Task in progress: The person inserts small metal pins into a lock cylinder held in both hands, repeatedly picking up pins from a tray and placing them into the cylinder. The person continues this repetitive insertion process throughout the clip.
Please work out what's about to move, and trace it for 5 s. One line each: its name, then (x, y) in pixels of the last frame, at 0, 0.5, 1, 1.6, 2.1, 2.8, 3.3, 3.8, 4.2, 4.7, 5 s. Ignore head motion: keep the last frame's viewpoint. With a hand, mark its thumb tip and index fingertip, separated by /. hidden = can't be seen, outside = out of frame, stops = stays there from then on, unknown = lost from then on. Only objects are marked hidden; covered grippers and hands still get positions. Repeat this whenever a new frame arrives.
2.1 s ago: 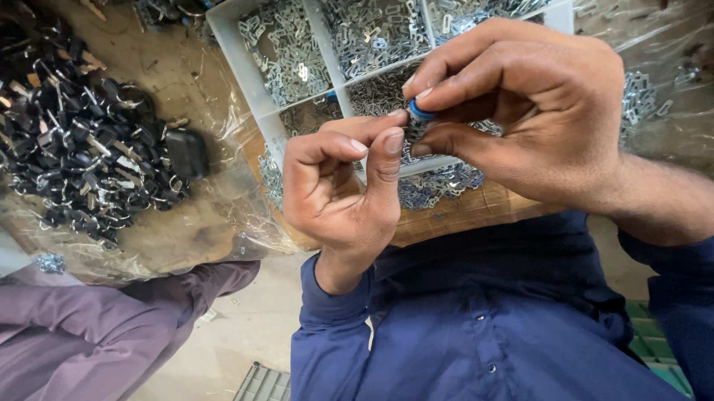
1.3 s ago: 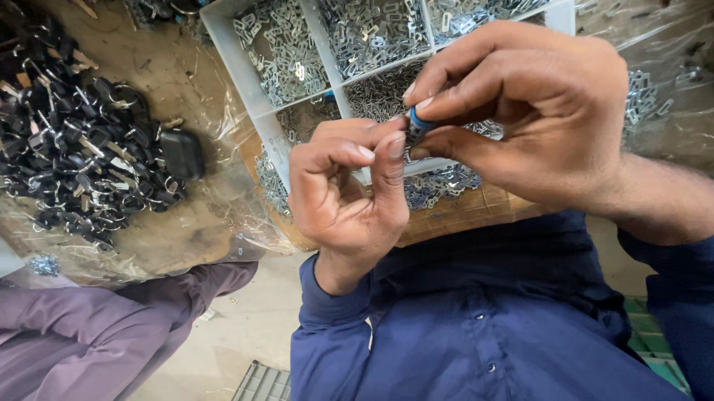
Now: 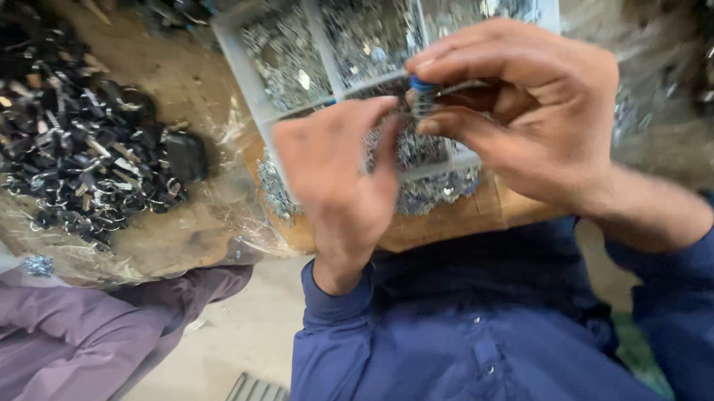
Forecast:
blue-capped lock cylinder: (422, 98) (415, 115) (413, 127) (416, 129) (412, 94) (422, 94) (423, 112) (413, 154) (620, 152) (629, 247) (669, 250)
left hand: (403, 124)/(391, 115) (393, 129)/(381, 128) (399, 137)/(379, 145) (397, 143)/(375, 155) (401, 114)/(389, 99) (403, 126)/(400, 103) (395, 125)/(382, 122) (413, 156)/(385, 151) (468, 139)/(501, 111) outside (481, 316)/(501, 302)
right hand: (426, 116)/(426, 76) (420, 127)/(425, 94) (416, 131)/(418, 109) (416, 134)/(427, 115) (423, 105)/(423, 66) (426, 106)/(431, 67) (424, 120)/(440, 94) (432, 151)/(435, 149) (618, 185)/(656, 131) (622, 266)/(654, 238) (653, 272)/(697, 247)

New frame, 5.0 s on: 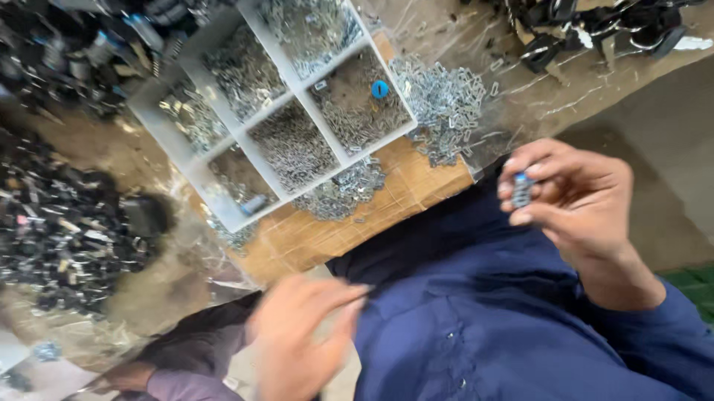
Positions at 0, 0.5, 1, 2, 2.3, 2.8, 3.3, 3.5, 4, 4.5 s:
blue-capped lock cylinder: (521, 190) (513, 146) (448, 254) (372, 285) (375, 283) (369, 286) (360, 290) (360, 290) (395, 279) (399, 260)
left hand: (359, 296)/(362, 276) (408, 220)/(406, 203) (348, 265)/(342, 255) (343, 290)/(330, 289) (338, 293)/(329, 294) (337, 293)/(325, 295) (337, 292)/(322, 296) (342, 302)/(334, 297) (344, 265)/(331, 252) (378, 272)/(372, 266)
right hand: (520, 214)/(535, 181) (500, 168)/(529, 132) (447, 282)/(448, 244) (381, 295)/(367, 271) (379, 293)/(362, 267) (380, 298)/(363, 274) (370, 306)/(355, 279) (369, 308)/(354, 281) (402, 293)/(389, 267) (407, 274)/(395, 248)

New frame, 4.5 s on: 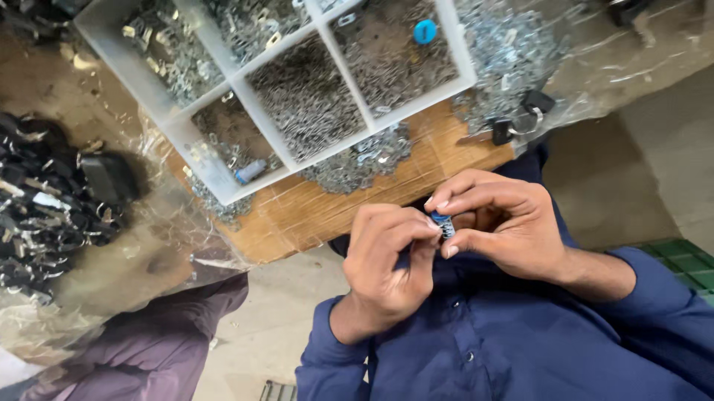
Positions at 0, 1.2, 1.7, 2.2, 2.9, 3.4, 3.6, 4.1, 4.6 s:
blue-capped lock cylinder: (444, 225) (537, 210) (523, 210) (484, 212) (382, 282) (402, 259) (406, 244) (406, 252) (420, 254)
left hand: (424, 238)/(425, 230) (467, 159)/(465, 124) (484, 167)/(477, 126) (453, 221)/(451, 214) (304, 262)/(278, 245) (318, 262)/(301, 241) (328, 263)/(314, 267) (391, 272)/(399, 263) (359, 237)/(350, 232)
right hand: (450, 242)/(443, 211) (535, 232)/(543, 190) (522, 230)/(530, 193) (486, 234)/(485, 198) (396, 295)/(374, 271) (408, 274)/(392, 247) (410, 261)/(395, 231) (414, 276)/(401, 249) (424, 267)/(412, 237)

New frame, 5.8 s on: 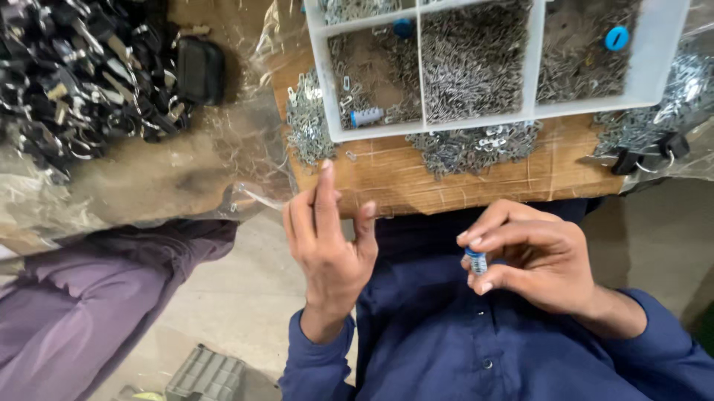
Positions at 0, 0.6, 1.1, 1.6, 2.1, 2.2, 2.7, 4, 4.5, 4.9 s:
blue-capped lock cylinder: (476, 261) (482, 237) (520, 239) (569, 267) outside outside (475, 211) hidden hidden hidden
blue-capped lock cylinder: (366, 117) (366, 117) (366, 117) (366, 117) (366, 117) (366, 117) (366, 117) (595, 8) (582, 24) (569, 37)
black-headed keys on a ring: (649, 156) (649, 156) (649, 156) (649, 156) (668, 154) (675, 153) (406, 229) hidden hidden hidden
left hand: (386, 196)/(337, 160) (462, 246)/(469, 244) (500, 254)/(533, 249) (574, 281)/(559, 270) (689, 175)/outside (700, 185)/outside (447, 230)/(422, 224) (487, 80)/(482, 61) (523, 43)/(525, 27) (551, 47)/(548, 30)
right hand: (478, 270)/(474, 239) (484, 260)/(485, 224) (519, 260)/(523, 227) (564, 296)/(567, 253) outside outside (490, 213)/(479, 198) (586, 14)/outside (593, 25)/outside (564, 62)/(589, 5)

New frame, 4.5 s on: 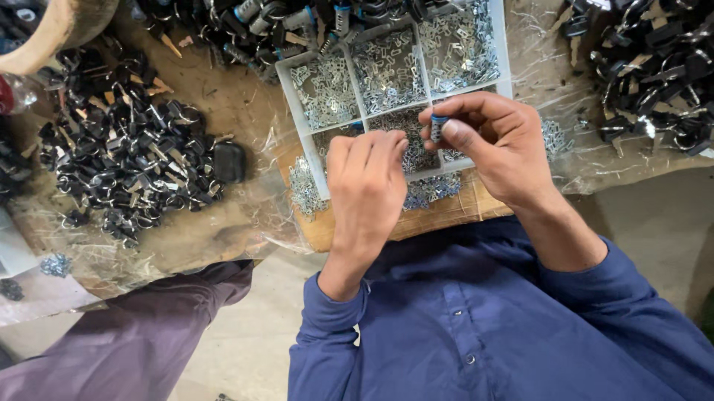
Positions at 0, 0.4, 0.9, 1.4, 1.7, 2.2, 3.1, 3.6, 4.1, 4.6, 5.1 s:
blue-capped lock cylinder: (437, 129) (433, 136) (425, 147) (426, 152) (432, 135) (433, 138) (431, 145) (431, 141) stops
left hand: (406, 142)/(402, 134) (414, 145)/(407, 137) (411, 151)/(404, 143) (414, 157)/(408, 148) (410, 145)/(404, 133) (412, 142)/(407, 136) (421, 144)/(418, 137) (418, 147)/(418, 136) (422, 154)/(419, 132) (410, 144)/(405, 136) (419, 147)/(414, 141)
right hand: (445, 129)/(438, 108) (437, 150)/(436, 120) (431, 155)/(429, 133) (430, 160)/(430, 141) (437, 151)/(436, 124) (437, 153)/(437, 123) (433, 155)/(435, 133) (434, 154)/(438, 129) stops

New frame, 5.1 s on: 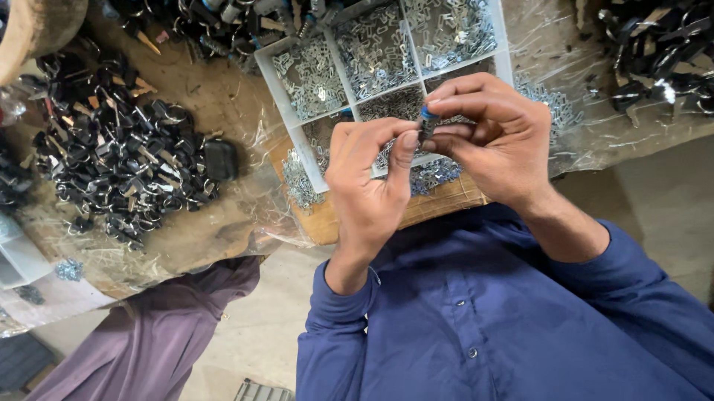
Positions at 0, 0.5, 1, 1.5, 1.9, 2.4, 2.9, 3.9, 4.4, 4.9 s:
blue-capped lock cylinder: (427, 124) (424, 132) (422, 136) (424, 137) (418, 160) (556, 164) (598, 224) (632, 184) (588, 241) (511, 247)
left hand: (412, 135)/(406, 129) (412, 137)/(404, 128) (409, 147)/(399, 145) (409, 152)/(397, 149) (406, 169)/(387, 165) (515, 108)/(537, 87) (521, 68)/(548, 51) (526, 214)/(535, 188) (532, 216)/(533, 190) (492, 244)/(494, 238)
right hand: (431, 136)/(434, 108) (429, 140)/(431, 118) (425, 146)/(427, 126) (423, 146)/(430, 128) (424, 175)/(423, 153) (553, 181)/(568, 147) (590, 238)/(613, 214) (617, 201)/(650, 174) (579, 258)/(602, 231) (515, 262)/(518, 234)

